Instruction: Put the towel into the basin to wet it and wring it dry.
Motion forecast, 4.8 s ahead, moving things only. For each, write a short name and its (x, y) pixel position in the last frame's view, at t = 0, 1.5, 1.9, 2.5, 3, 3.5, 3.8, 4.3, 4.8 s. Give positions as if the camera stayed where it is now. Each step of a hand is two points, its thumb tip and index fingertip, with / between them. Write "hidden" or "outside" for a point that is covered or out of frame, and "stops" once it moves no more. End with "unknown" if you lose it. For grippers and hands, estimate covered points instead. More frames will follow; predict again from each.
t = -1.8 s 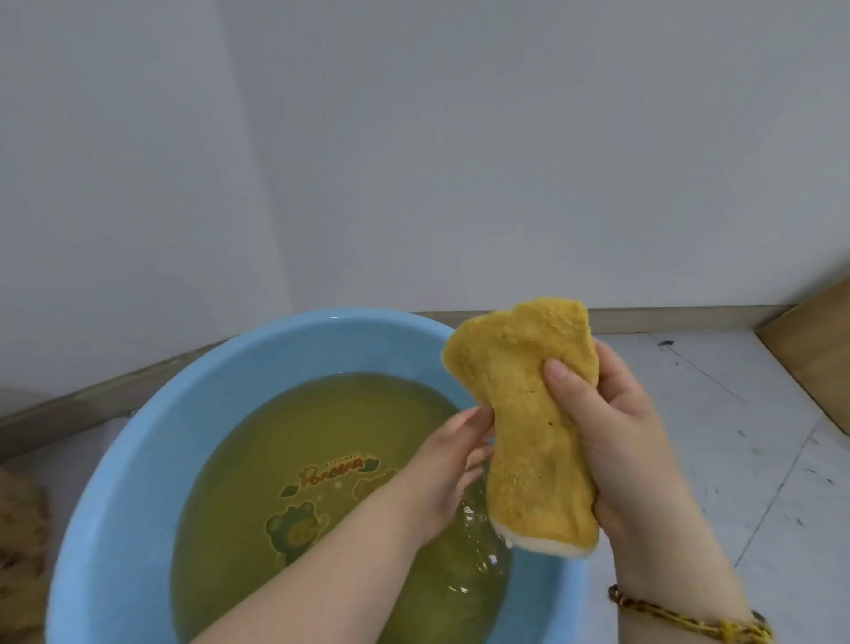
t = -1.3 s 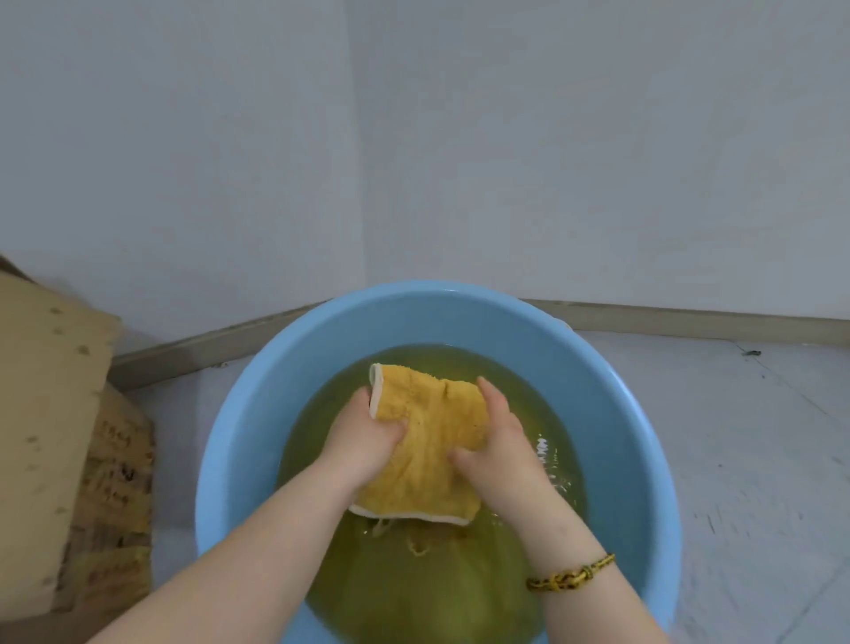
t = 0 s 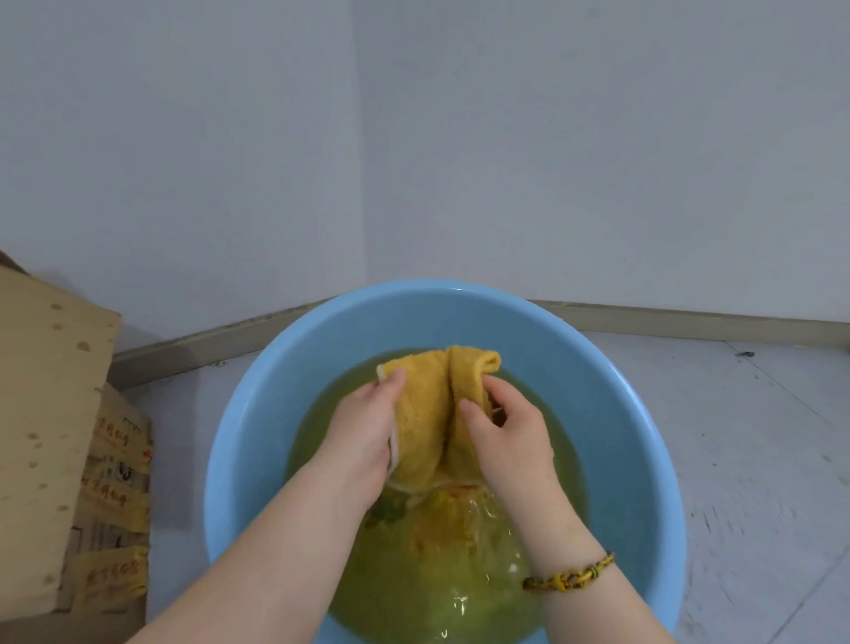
yellow towel with white trim: (436, 416) (404, 451) (425, 457) (447, 438) (459, 422) (422, 427) (412, 447) (476, 374) (474, 208)
left hand: (408, 363)/(419, 371) (376, 328)/(407, 381) (410, 427)/(443, 421) (429, 423)/(426, 430) (462, 340)/(456, 375) (428, 346)/(419, 357) (429, 350)/(413, 390) (446, 331)/(460, 341) (468, 185)/(431, 171)
right hand: (460, 393)/(453, 378) (370, 508)/(387, 488) (451, 463)/(442, 439) (424, 456)/(451, 460) (491, 449)/(481, 409) (404, 443)/(416, 445) (378, 507)/(419, 502) (437, 407)/(455, 404) (470, 171)/(484, 179)

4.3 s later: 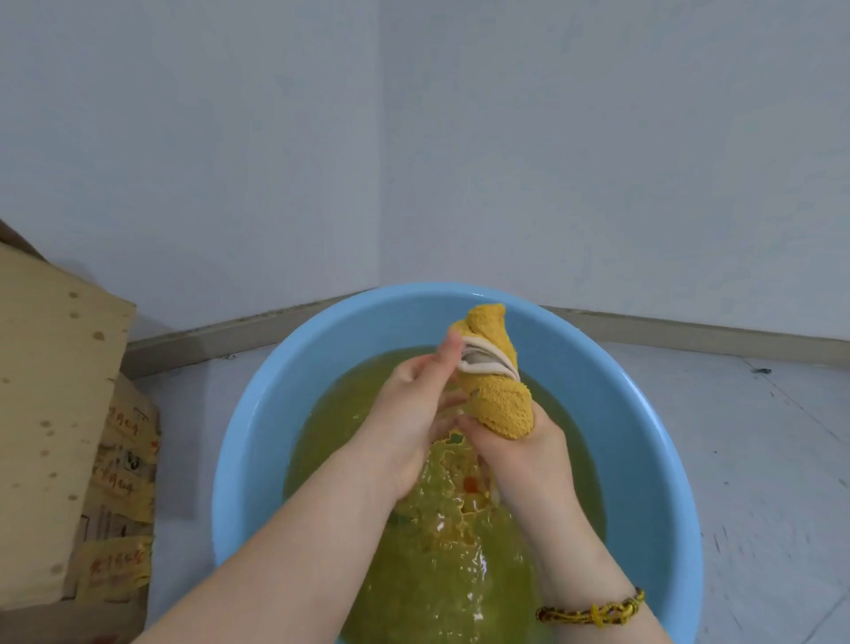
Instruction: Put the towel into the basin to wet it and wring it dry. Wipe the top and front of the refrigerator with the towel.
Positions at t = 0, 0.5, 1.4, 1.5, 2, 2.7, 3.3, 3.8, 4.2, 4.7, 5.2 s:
yellow towel with white trim: (494, 378) (510, 206) hidden hidden hidden hidden hidden hidden hidden hidden hidden
left hand: (468, 334)/(479, 345) (505, 187)/(465, 171) unknown
right hand: (453, 410)/(471, 408) (507, 172)/(522, 181) unknown

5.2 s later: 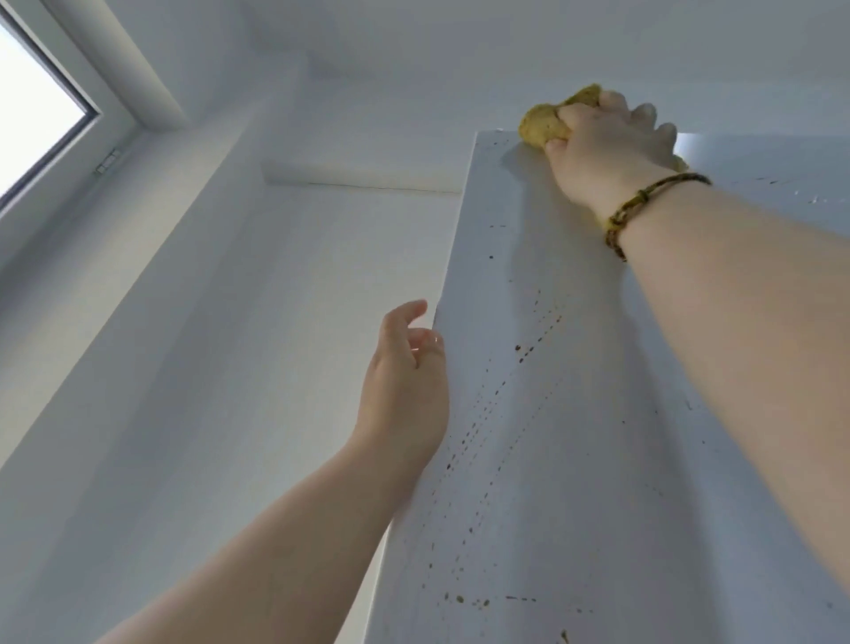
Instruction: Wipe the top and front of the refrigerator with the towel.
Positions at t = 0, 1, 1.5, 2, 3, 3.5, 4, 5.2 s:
yellow towel with white trim: (551, 124) (546, 136) (489, 143) (492, 198) (685, 181) (664, 230) (802, 183) outside
left hand: (424, 328)/(434, 297) (428, 333)/(439, 300) (425, 337)/(434, 303) (427, 335)/(437, 303) (640, 334)/(595, 300) (835, 347)/(759, 287) outside/(756, 300) outside/(745, 304)
right hand: (563, 138)/(562, 123) (549, 149)/(549, 130) (497, 158)/(491, 133) (499, 216)/(482, 174) (697, 195)/(686, 163) (707, 232)/(657, 193) (830, 205)/(790, 172) outside

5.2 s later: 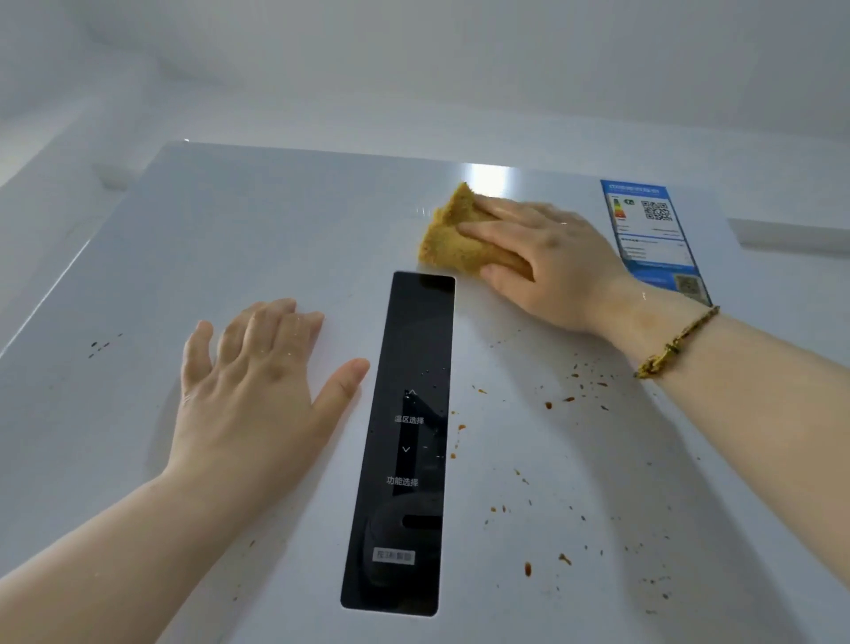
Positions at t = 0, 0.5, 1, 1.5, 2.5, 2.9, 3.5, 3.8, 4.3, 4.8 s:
yellow towel with white trim: (462, 242) (516, 282) (687, 195) (711, 235) (659, 422) (577, 466) (514, 469) (579, 294) (502, 313) (437, 343)
left hand: (367, 354)/(322, 293) (412, 395)/(400, 348) (572, 475)/(516, 449) (590, 493)/(517, 457) (566, 516)/(519, 450) (556, 520)/(520, 445) (312, 542)/(261, 432) (300, 548)/(259, 444) (272, 550)/(258, 486) (115, 549)/(173, 426)
right hand: (472, 257)/(453, 212) (535, 316)/(504, 267) (696, 206)/(685, 177) (721, 251)/(709, 209) (698, 453)/(649, 394) (623, 502)/(579, 436) (545, 504)/(507, 444) (573, 327)/(577, 278) (508, 358)/(502, 310) (446, 384)/(448, 329)

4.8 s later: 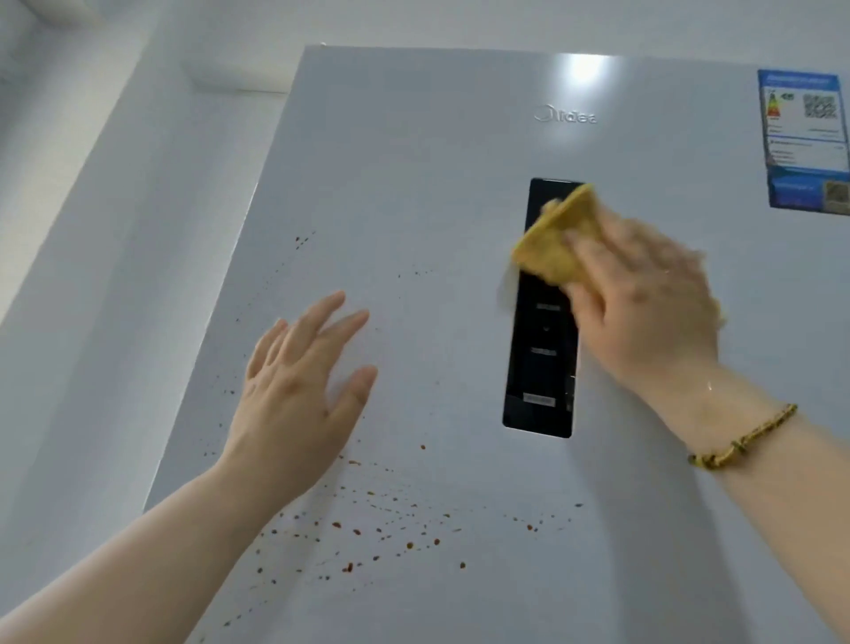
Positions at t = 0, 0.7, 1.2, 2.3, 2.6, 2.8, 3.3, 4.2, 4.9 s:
yellow towel with white trim: (559, 243) (431, 244) (382, 235) (253, 244) (202, 408) (285, 277) (314, 283) (244, 387) (295, 445)
left hand: (373, 363)/(369, 297) (197, 364)/(205, 338) (161, 419)/(200, 411) (102, 521)/(174, 480) (94, 532)/(158, 484) (104, 527)/(168, 480) (147, 495)/(159, 434) (172, 498)/(186, 390) (151, 493)/(186, 396)
right hand: (568, 278)/(568, 232) (430, 289)/(441, 246) (379, 279)/(390, 247) (258, 267)/(249, 214) (250, 454)/(215, 413) (293, 330)/(302, 311) (336, 316)/(331, 289) (271, 425)/(271, 395) (319, 464)/(293, 425)

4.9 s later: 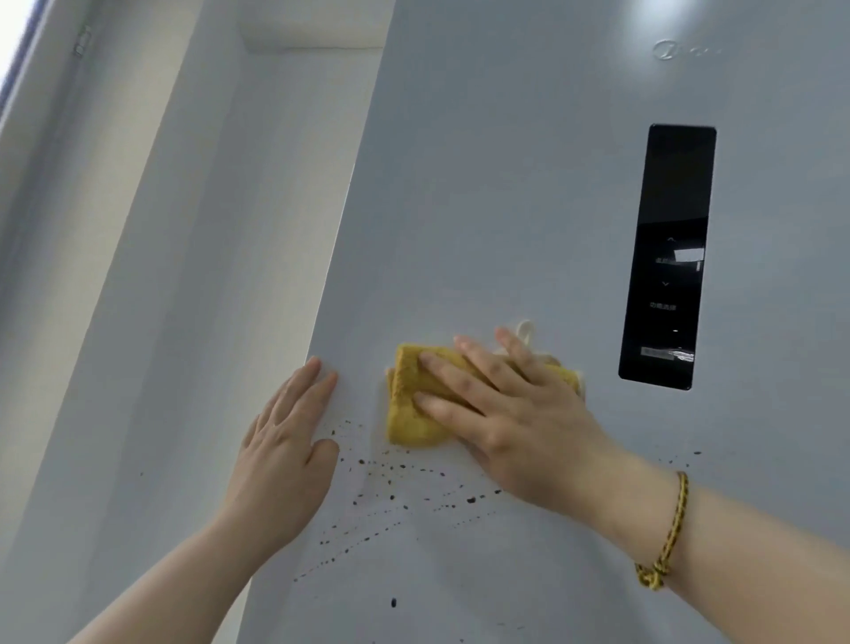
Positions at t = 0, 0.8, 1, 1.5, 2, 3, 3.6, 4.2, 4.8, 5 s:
yellow towel with white trim: (432, 393) (826, 296) (785, 475) outside outside outside outside (693, 606) (541, 541) (596, 385)
left hand: (322, 429)/(330, 348) (583, 457)/(551, 400) (636, 436)/(554, 395) (681, 457)/(558, 380) (813, 520)/(730, 449) (746, 527)/(731, 454) (660, 548)/(642, 482) (554, 522)/(523, 451) (318, 504)/(309, 440) (313, 504)/(304, 438)
right hand: (457, 411)/(427, 376) (831, 338)/(824, 280) (821, 499)/(764, 449) outside outside outside outside/(829, 639) (721, 630)/(675, 571) (566, 561)/(529, 515) (607, 424)/(600, 371)

